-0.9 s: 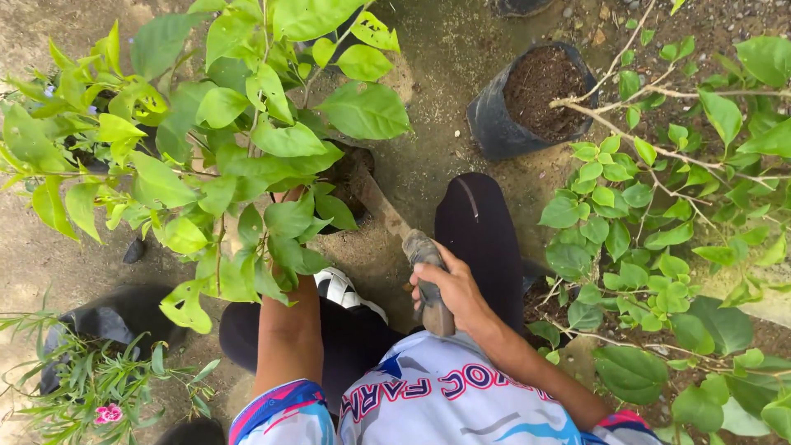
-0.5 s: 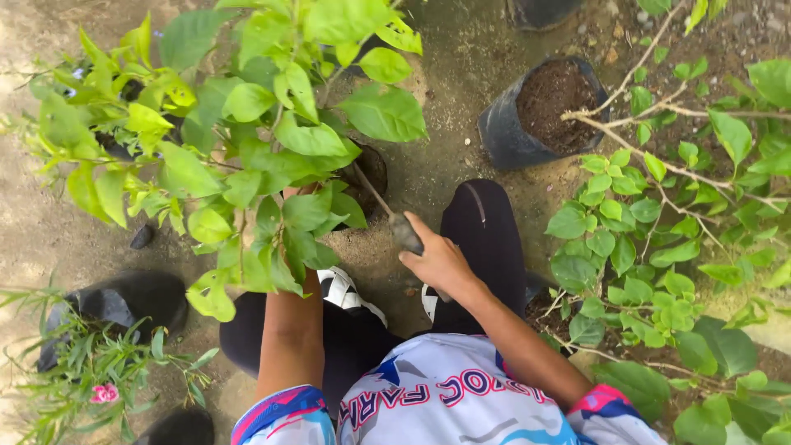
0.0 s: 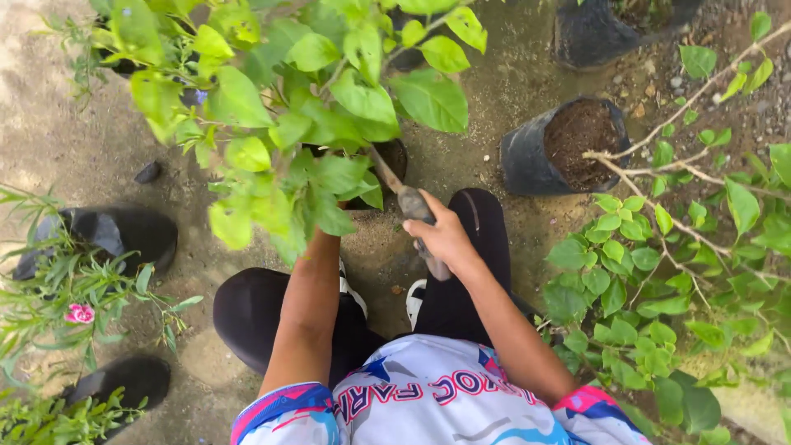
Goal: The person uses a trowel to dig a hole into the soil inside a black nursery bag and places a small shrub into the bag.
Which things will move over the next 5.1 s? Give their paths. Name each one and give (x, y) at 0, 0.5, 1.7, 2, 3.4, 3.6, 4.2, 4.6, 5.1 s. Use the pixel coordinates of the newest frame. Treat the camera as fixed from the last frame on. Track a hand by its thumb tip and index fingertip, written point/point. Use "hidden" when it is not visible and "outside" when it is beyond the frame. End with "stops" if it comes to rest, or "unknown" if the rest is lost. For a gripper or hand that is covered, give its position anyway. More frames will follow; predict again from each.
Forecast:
knife-like trowel with a gray-brown handle: (409, 200) (422, 224) (397, 228) (445, 218) (381, 237) (368, 254) (196, 192) (88, 110) (116, 93)
left hand: (340, 158)/(336, 151) (347, 154)/(342, 147) (332, 171)/(324, 164) (331, 155)/(324, 146) (354, 157)/(348, 143) (352, 150)/(347, 134) (249, 131)/(249, 123) (153, 118)/(152, 110) (153, 138)/(151, 130)
right hand: (407, 225)/(418, 189) (426, 257)/(435, 209) (403, 251)/(400, 210) (466, 232)/(450, 208) (387, 243)/(383, 232) (367, 280)/(380, 241) (184, 227)/(221, 182) (122, 155)/(113, 97) (150, 115)/(124, 85)

